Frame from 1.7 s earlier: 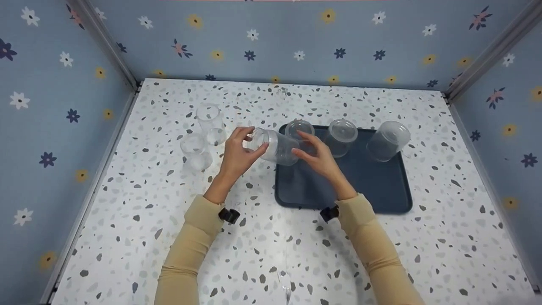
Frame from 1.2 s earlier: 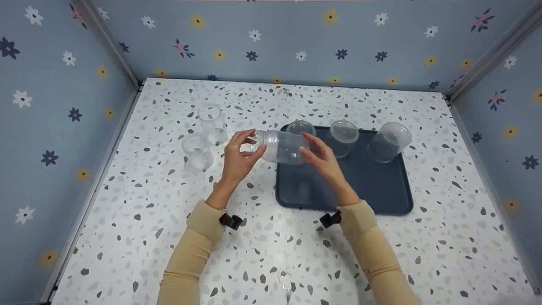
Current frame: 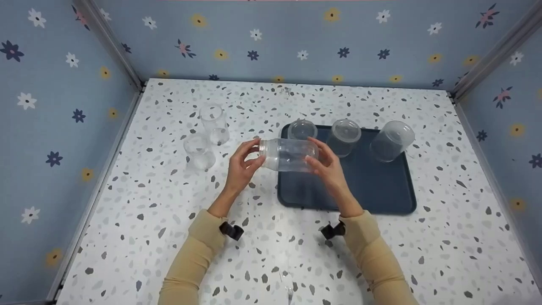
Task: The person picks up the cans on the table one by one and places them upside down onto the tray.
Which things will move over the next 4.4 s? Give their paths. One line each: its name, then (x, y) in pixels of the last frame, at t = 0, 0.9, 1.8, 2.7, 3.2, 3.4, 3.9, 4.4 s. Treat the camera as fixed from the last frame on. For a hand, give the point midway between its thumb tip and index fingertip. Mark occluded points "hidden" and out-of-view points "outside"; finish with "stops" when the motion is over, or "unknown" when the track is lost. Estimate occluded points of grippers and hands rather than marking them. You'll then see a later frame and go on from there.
tall wide clear plastic jar: (289, 155) (308, 161) (337, 168) (372, 176) (387, 178) (392, 178) (394, 179) (397, 178)
left hand: (255, 145) (231, 147) (205, 139) (198, 135) stops
right hand: (302, 144) (315, 150) (334, 156) (364, 162) (380, 162) (385, 163) (386, 163) (391, 163)

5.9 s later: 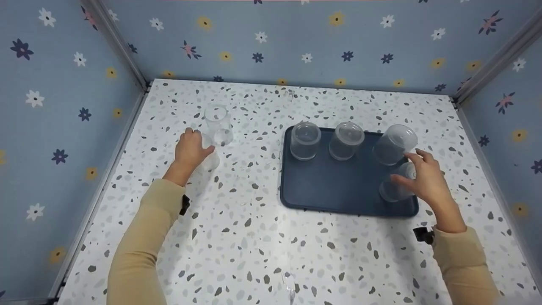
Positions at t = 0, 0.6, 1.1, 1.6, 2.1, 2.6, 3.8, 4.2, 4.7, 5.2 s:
short clear plastic jar: (204, 152) (213, 155) (229, 152) (244, 153) (261, 156) (280, 159) (297, 162) (299, 161) (306, 163) (312, 166)
left hand: (201, 140) (208, 140) (216, 140) (229, 142) (243, 145) (257, 148) (270, 151) (271, 150) (258, 139) (236, 119)
right hand: (392, 162) (383, 154) (368, 150) (357, 148) (346, 146) (325, 149) (308, 154) (309, 155) (312, 156) (312, 159)

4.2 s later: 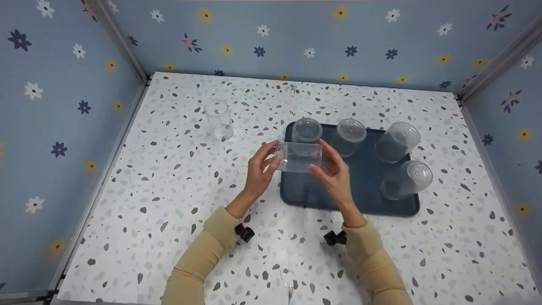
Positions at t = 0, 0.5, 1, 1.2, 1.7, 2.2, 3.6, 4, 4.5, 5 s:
short clear plastic jar: (300, 158) (306, 160) (313, 163) (319, 166) (331, 173) (345, 176) (352, 176) stops
left hand: (272, 146) (258, 134) (236, 114) (228, 106) (220, 99) (217, 99) stops
right hand: (310, 151) (312, 152) (313, 156) (315, 159) (323, 162) (334, 165) (341, 165) (342, 164) (342, 163) (339, 157)

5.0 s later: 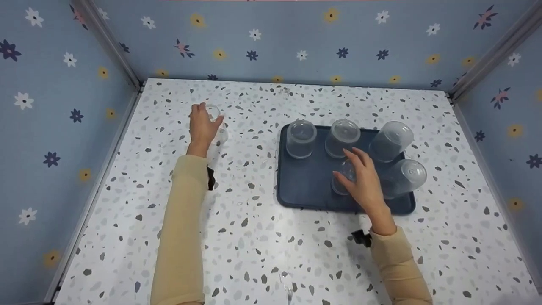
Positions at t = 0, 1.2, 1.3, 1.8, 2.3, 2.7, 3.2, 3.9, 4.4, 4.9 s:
tall slim clear plastic jar: (213, 125) (240, 134) (245, 137) (267, 146) (280, 152) (285, 156) (288, 157) (294, 161) (300, 166) (304, 171)
left hand: (208, 106) (225, 120) (228, 123) (244, 132) (251, 140) (254, 144) (257, 144) (251, 145) stops
right hand: (334, 158) (308, 149) (306, 150) (299, 149) (297, 149) (298, 149) (299, 150) (300, 152) (296, 156) (294, 160)

